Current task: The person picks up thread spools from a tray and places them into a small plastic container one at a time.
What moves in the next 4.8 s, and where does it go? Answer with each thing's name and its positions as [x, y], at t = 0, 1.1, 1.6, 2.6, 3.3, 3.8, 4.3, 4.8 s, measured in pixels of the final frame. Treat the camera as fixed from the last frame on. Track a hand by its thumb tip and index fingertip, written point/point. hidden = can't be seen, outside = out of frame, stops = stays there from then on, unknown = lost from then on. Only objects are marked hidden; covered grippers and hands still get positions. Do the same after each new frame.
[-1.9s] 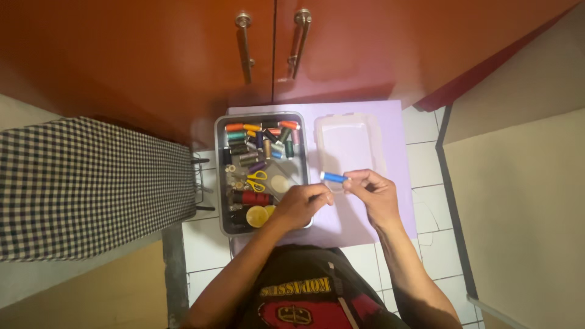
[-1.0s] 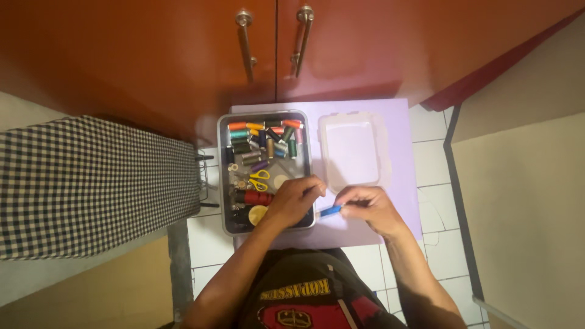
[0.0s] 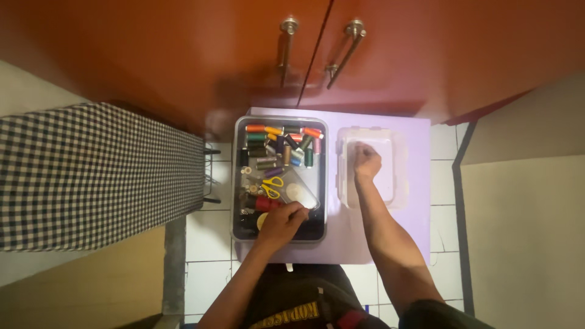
orange thread spool: [312, 133] [335, 144] [358, 148] [349, 216] [347, 223] [345, 238] [353, 209] [354, 215]
left hand: [305, 212]/[305, 216] [311, 170]/[308, 143] [345, 180]/[347, 175] [335, 214]/[336, 218] [334, 216]/[334, 220] [336, 217]/[336, 222] [341, 222]/[340, 228] [344, 221]/[344, 226]
right hand: [358, 142]/[359, 144] [348, 153]/[340, 147] [368, 157]/[364, 148] [356, 221]/[352, 210] [352, 230]/[350, 219] [355, 239]/[349, 228] [360, 214]/[358, 203] [363, 215]/[360, 206]

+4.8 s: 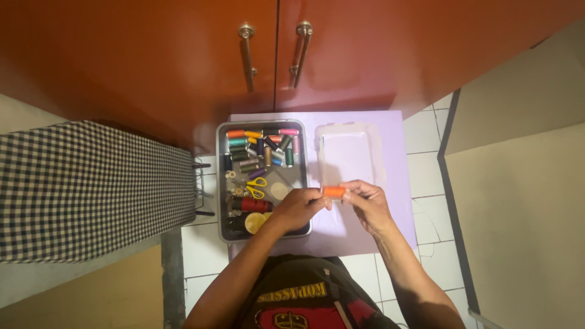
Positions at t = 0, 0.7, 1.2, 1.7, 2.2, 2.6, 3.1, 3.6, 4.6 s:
orange thread spool: [334, 192] [351, 153] [325, 138] [321, 133] stops
pale pink thread spool: [296, 144] [296, 144] [296, 144] [296, 144] [296, 144] [303, 141] [311, 135] [320, 142] [354, 111]
left hand: [327, 202]/[328, 207] [321, 200]/[324, 205] [297, 203]/[299, 208] [287, 204]/[290, 208] [278, 203]/[282, 208] [278, 200]/[280, 205] [279, 194]/[283, 198] [316, 169]/[313, 151] [318, 162]/[323, 160]
right hand: [344, 194]/[341, 186] [356, 165]/[357, 160] [324, 144]/[331, 146] [335, 139]/[339, 136] [290, 133]/[300, 129] [287, 136]/[296, 126] [317, 145]/[321, 140] [326, 154]/[322, 139] [360, 122]/[356, 113]

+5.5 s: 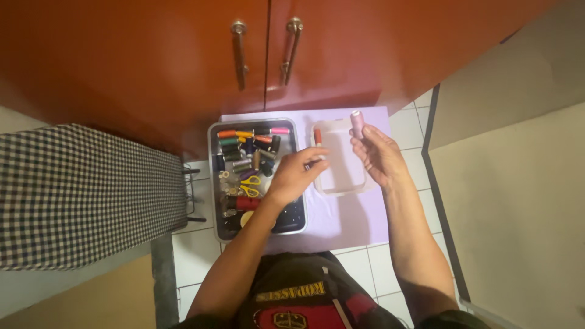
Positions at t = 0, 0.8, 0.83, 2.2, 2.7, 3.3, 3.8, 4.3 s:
pale pink thread spool: [357, 123] [326, 138] [326, 138] hidden hidden [322, 134] stops
bright pink thread spool: [280, 131] [280, 131] [280, 131] [302, 119] [323, 111] [323, 142] [327, 153] [329, 173]
left hand: [327, 167]/[328, 154] [268, 196]/[266, 189] [268, 196]/[265, 189] [271, 164]/[268, 156] [308, 135]/[314, 135] [319, 162]/[317, 161] [325, 174]/[328, 175] [320, 179]/[320, 179]
right hand: [367, 131]/[361, 129] [324, 141]/[329, 144] [324, 141]/[330, 144] [310, 129]/[309, 124] [335, 121]/[329, 116] [336, 151]/[334, 142] [340, 155]/[337, 147] [335, 182]/[335, 175]

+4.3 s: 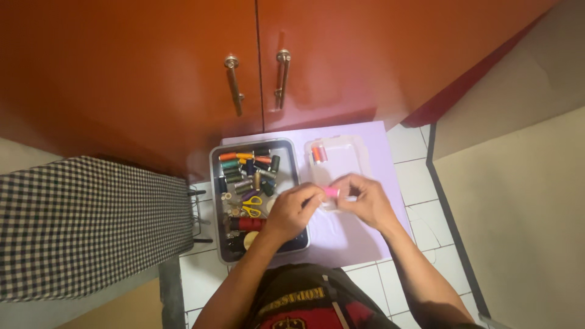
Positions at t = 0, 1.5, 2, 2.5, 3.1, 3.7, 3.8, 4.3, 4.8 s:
bright pink thread spool: [330, 192] [337, 216] [344, 163] [332, 149] [328, 151] stops
dark olive thread spool: [275, 164] [275, 164] [275, 164] [275, 164] [274, 159] [274, 160] [272, 174] [277, 183] [273, 194]
left hand: [321, 199]/[321, 198] [326, 205]/[328, 208] [300, 206]/[303, 208] [277, 218]/[278, 219] [273, 212]/[272, 212] [263, 204]/[263, 203] [267, 197]/[263, 189] [286, 191]/[283, 172] [277, 192]/[277, 174]
right hand: [337, 200]/[337, 193] [346, 224]/[345, 215] [349, 169]/[352, 167] [334, 156]/[339, 156] [276, 166]/[282, 164] [283, 169]/[293, 163] [285, 180]/[292, 172] [297, 188]/[296, 179] [296, 181]/[292, 171]

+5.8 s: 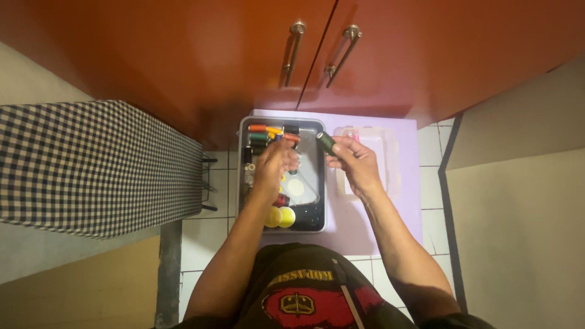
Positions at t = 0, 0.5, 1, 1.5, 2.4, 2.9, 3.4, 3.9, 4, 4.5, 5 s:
dark olive thread spool: [326, 143] [342, 128] [367, 125] [402, 123] [367, 174] [379, 201] [364, 200] [373, 200] [385, 167] [365, 147] [357, 144]
left hand: [282, 143]/[291, 143] [329, 166]/[330, 166] [273, 152]/[274, 163] [273, 155]/[272, 156] [361, 197]/[360, 196] [357, 201]/[361, 200] [356, 199]/[358, 199] [350, 187]/[350, 192] [354, 195]/[354, 199] [321, 194]/[321, 198] [306, 194]/[306, 198]
right hand: [335, 148]/[331, 139] [353, 132]/[342, 127] [380, 124]/[368, 128] [418, 120]/[405, 122] [377, 178]/[381, 166] [378, 221]/[376, 204] [369, 203]/[368, 190] [372, 216]/[369, 202] [386, 182]/[387, 172] [365, 146]/[368, 147] [358, 146]/[361, 148]

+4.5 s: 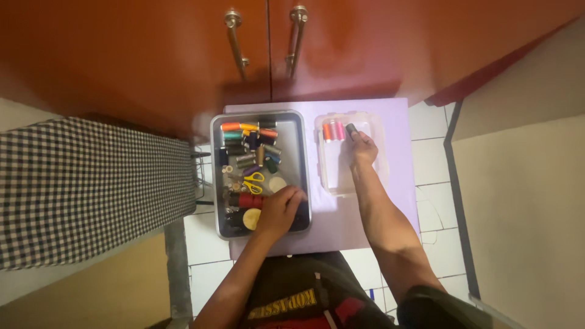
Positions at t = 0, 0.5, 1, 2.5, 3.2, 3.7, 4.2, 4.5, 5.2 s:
dark olive thread spool: [353, 132] [344, 128] hidden [334, 129] stops
dark green thread spool: [271, 165] [271, 165] [271, 165] [265, 146] [333, 108] [366, 97] [342, 118] [341, 165] [355, 188]
left hand: [299, 194]/[300, 197] [284, 194]/[286, 197] [269, 193]/[274, 195] [262, 154]/[257, 135] [256, 158]/[253, 155] [251, 171]/[247, 169] [330, 148]/[335, 141] [316, 158]/[320, 159] [331, 183]/[332, 184]
right hand: [354, 130]/[358, 131] [347, 130]/[350, 131] [329, 124]/[333, 122] [295, 148]/[299, 128] [345, 109]/[340, 106] [383, 101]/[375, 93] [354, 130]/[355, 116] [344, 168]/[344, 152] [356, 192]/[357, 177]

